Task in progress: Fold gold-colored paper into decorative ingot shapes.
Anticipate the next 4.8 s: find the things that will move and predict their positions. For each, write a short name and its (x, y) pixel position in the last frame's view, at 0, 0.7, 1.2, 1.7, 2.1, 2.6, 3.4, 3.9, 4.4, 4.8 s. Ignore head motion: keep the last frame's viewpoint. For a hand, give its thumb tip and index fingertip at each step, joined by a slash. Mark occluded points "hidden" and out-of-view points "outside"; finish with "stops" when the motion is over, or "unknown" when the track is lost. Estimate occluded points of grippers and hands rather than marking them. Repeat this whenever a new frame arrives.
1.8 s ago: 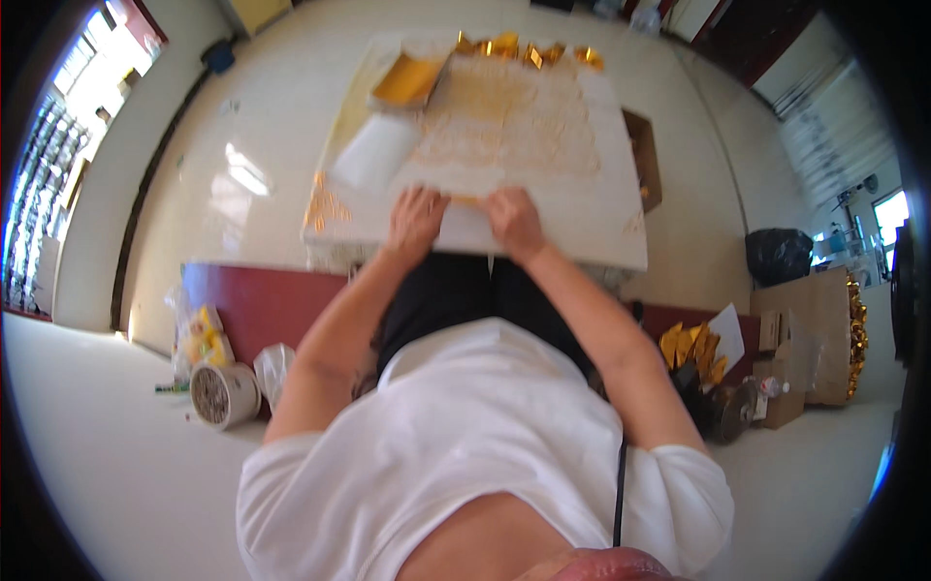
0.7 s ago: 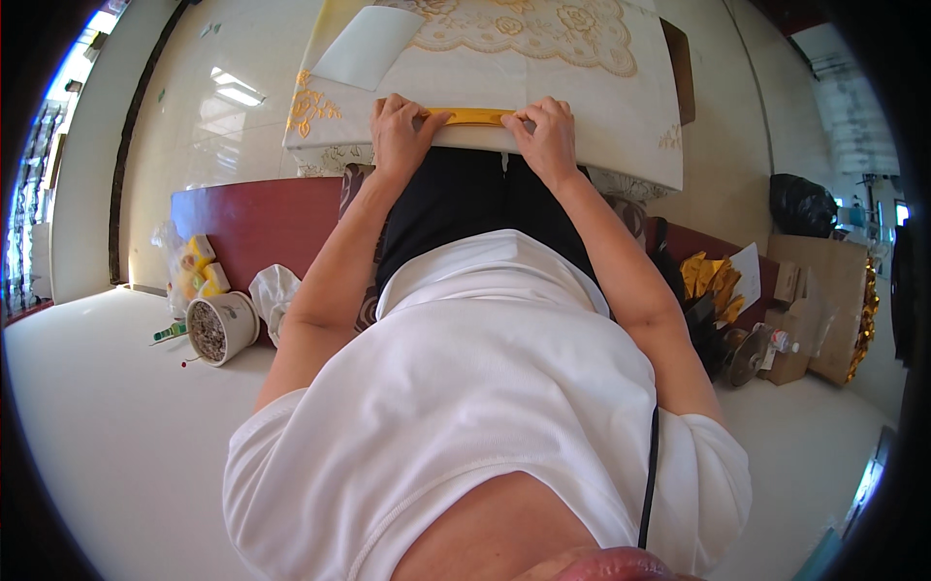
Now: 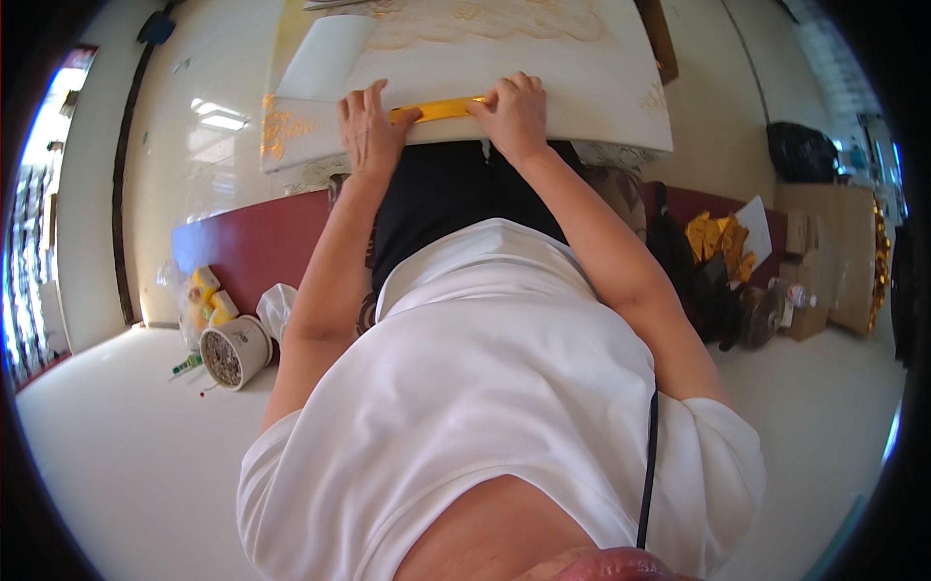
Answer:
gold foil paper sheet with white back: (442, 109) (431, 102) (430, 106) (422, 109) (428, 111) (446, 107) (431, 110) (445, 108) (442, 104) (449, 103)
left hand: (413, 111)/(391, 95) (427, 143)/(427, 101) (413, 148)/(412, 99) (419, 150)/(408, 99) (408, 159)/(391, 106) (443, 161)/(432, 100) (424, 165)/(403, 107) (468, 161)/(451, 95) (426, 159)/(395, 104) (436, 139)/(407, 105)
right hand: (471, 105)/(487, 100) (431, 140)/(432, 102) (444, 133)/(450, 95) (447, 135)/(440, 99) (475, 134)/(465, 96) (480, 133)/(469, 96) (453, 159)/(441, 106) (477, 146)/(463, 99) (492, 140)/(483, 91) (490, 128)/(490, 89)

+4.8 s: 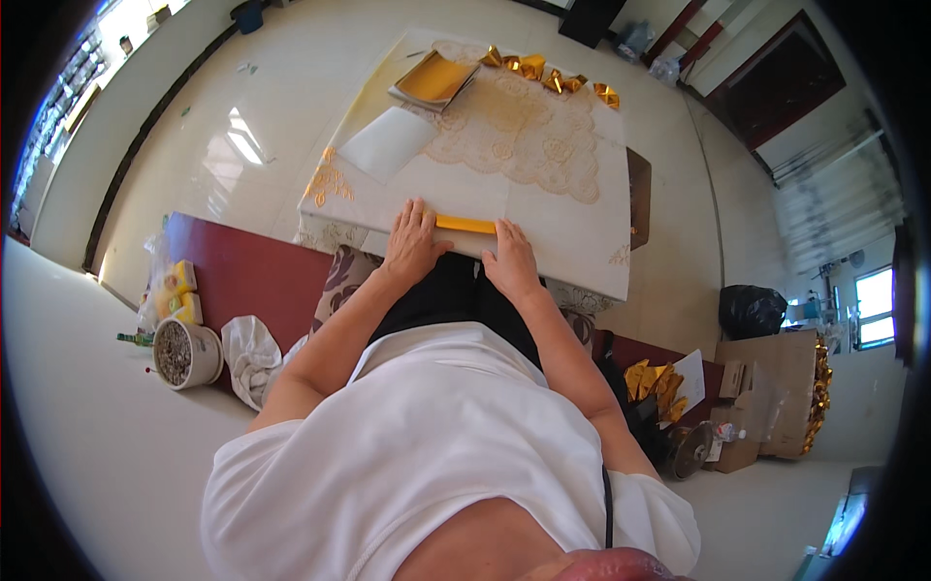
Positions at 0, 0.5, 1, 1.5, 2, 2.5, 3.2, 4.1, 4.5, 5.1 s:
gold foil paper sheet with white back: (464, 224) (469, 226) (507, 195) (521, 197) (509, 186) (482, 176) (484, 210) (483, 170) (473, 167) (449, 206)
left hand: (442, 249)/(431, 212) (438, 222)/(443, 217) (456, 195)/(479, 187) (466, 203)/(487, 191) (490, 214)/(490, 176) (455, 192)/(451, 169) (437, 204)/(415, 119) (458, 183)/(470, 176) (447, 168)/(453, 169) (477, 253)/(461, 198)
right hand: (488, 254)/(498, 223) (498, 230)/(510, 213) (528, 186)/(519, 192) (547, 177)/(526, 182) (530, 188)/(517, 183) (515, 209)/(504, 204) (538, 247)/(541, 203) (534, 193)/(552, 170) (506, 175)/(528, 149) (469, 205)/(487, 192)

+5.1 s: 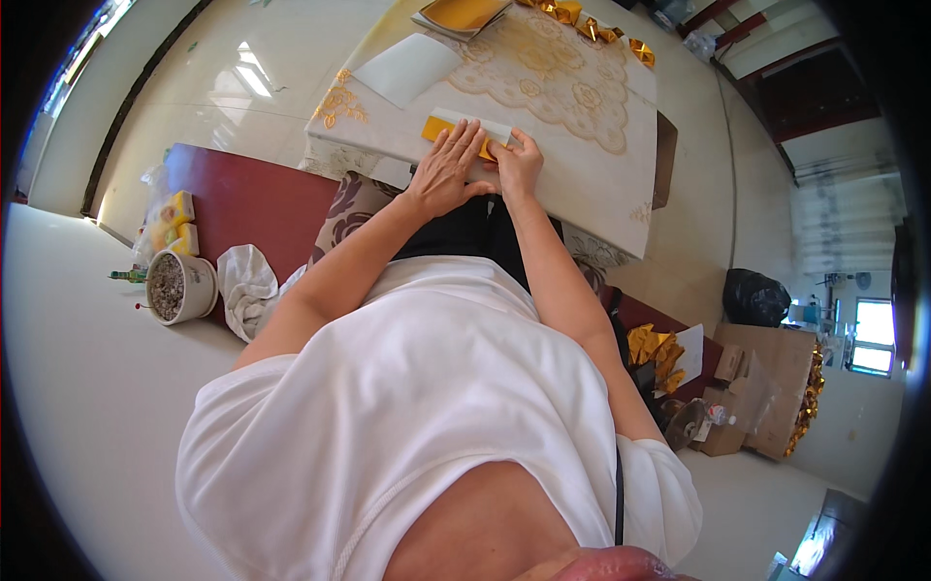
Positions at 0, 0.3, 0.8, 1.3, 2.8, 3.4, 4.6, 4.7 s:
gold foil paper sheet with white back: (468, 138) (467, 142) (468, 143) (462, 140) (457, 155) stops
left hand: (494, 189)/(482, 130) (492, 195)/(479, 137) (457, 185)/(462, 133) (448, 181)/(439, 126) (455, 177)/(458, 156) (465, 178)/(460, 167) (465, 166)/(454, 167) (465, 166)/(455, 167)
right hand: (489, 140)/(509, 129) (497, 149)/(518, 135) (454, 185)/(479, 143) (462, 190)/(479, 144) (468, 178)/(467, 166) (483, 182)/(484, 172) (484, 166)/(494, 170) (484, 165)/(494, 170)

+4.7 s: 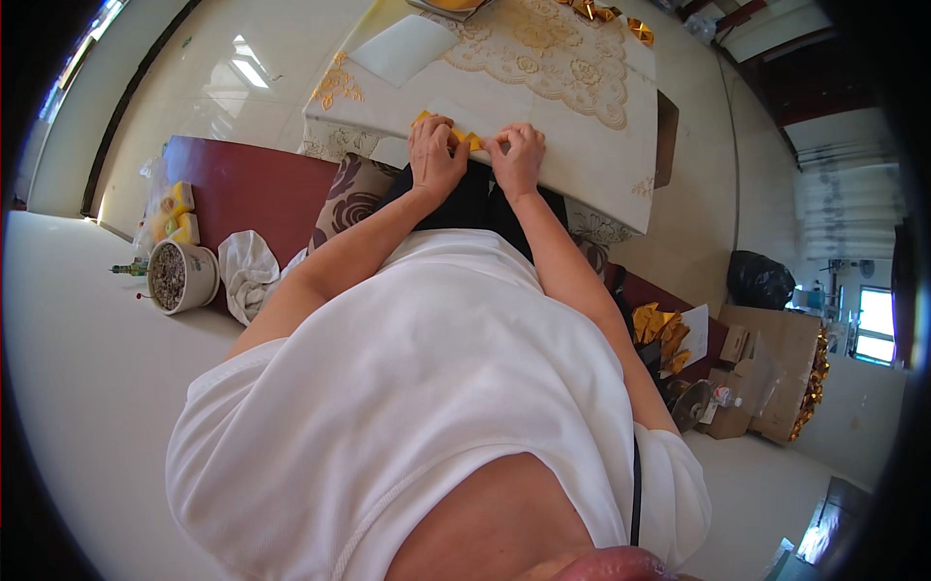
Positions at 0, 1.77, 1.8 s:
right hand: (483, 143)/(492, 148) (474, 165)/(474, 144) (475, 163)/(475, 143)

